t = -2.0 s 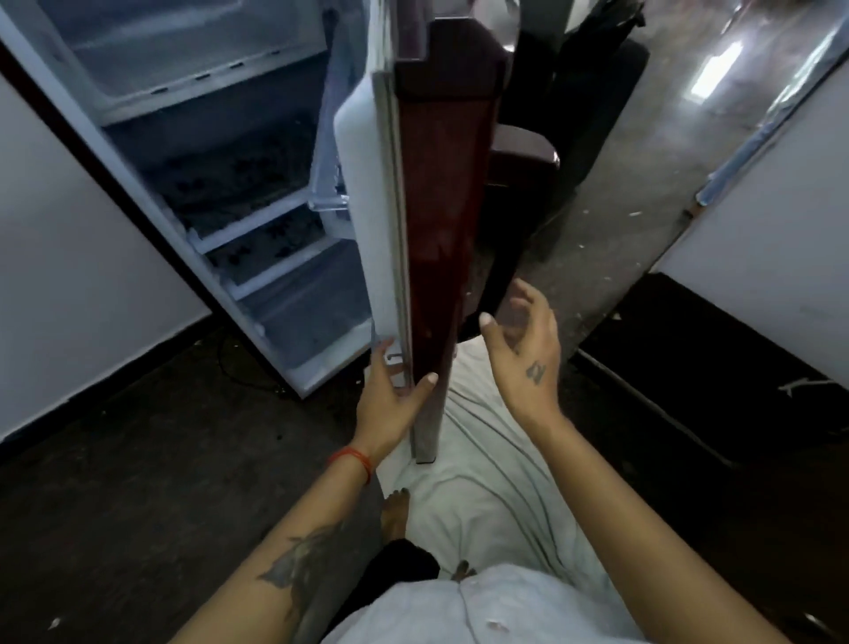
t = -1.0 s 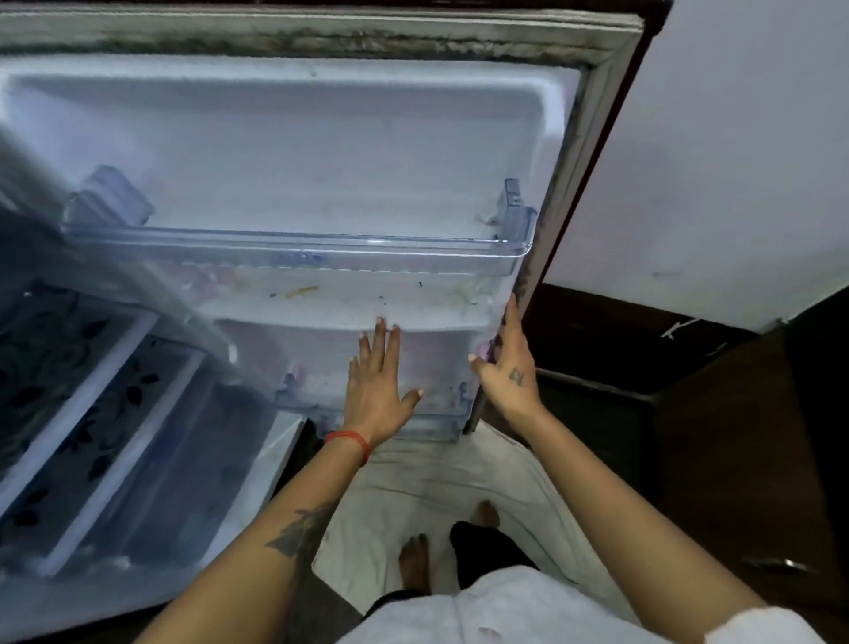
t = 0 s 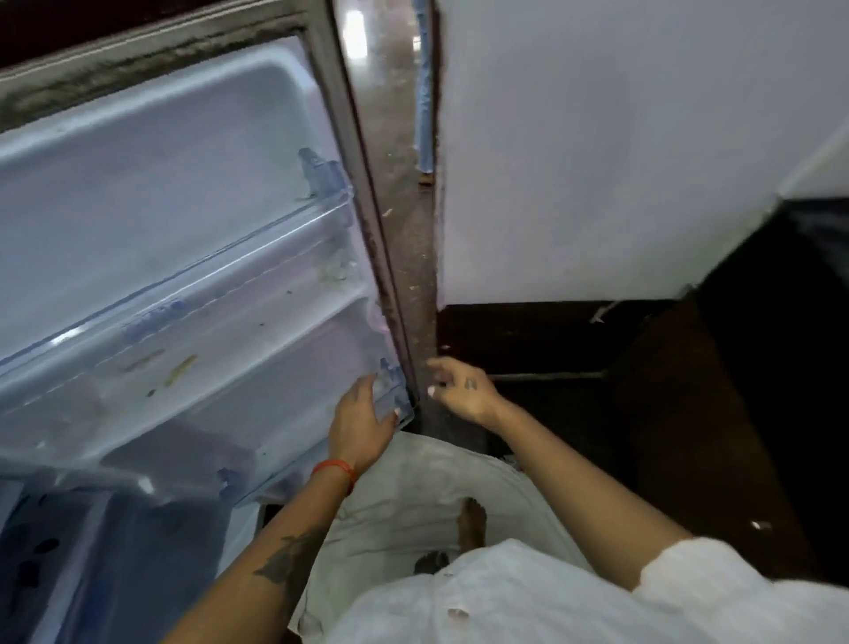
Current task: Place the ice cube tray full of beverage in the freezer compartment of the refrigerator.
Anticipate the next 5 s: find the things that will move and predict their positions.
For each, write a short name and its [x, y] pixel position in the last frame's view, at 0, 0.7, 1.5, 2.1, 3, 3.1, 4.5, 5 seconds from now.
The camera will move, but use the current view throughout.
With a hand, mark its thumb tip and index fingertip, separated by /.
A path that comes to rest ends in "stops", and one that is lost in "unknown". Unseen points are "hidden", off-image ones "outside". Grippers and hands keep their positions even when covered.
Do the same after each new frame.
left hand: [396, 410]/[374, 374] outside outside outside [688, 634]/[681, 599] [592, 627]/[584, 591] outside outside
right hand: [427, 390]/[425, 361] outside outside outside outside outside outside outside

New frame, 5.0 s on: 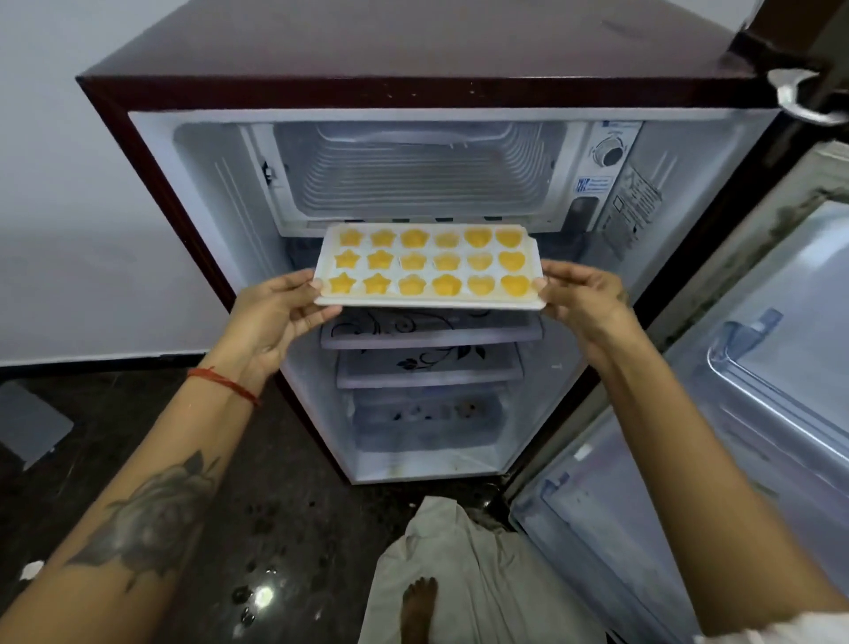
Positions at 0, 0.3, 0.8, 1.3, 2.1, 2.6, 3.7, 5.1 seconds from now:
maroon refrigerator door: [756, 432] [756, 432] [756, 432] [756, 432] [756, 432] [818, 448] [538, 381] [493, 285]
white ice cube tray with yellow beverage: [430, 264] [422, 205] [412, 179] [410, 183] [410, 183] [410, 183] [410, 183] hidden
left hand: [320, 286]/[323, 275] [330, 232]/[335, 214] [330, 204]/[332, 195] [349, 220]/[333, 213] outside outside outside [253, 411]/[238, 373]
right hand: [530, 287]/[531, 266] [513, 224]/[511, 209] [499, 196]/[497, 182] [499, 193]/[506, 183] outside outside unknown

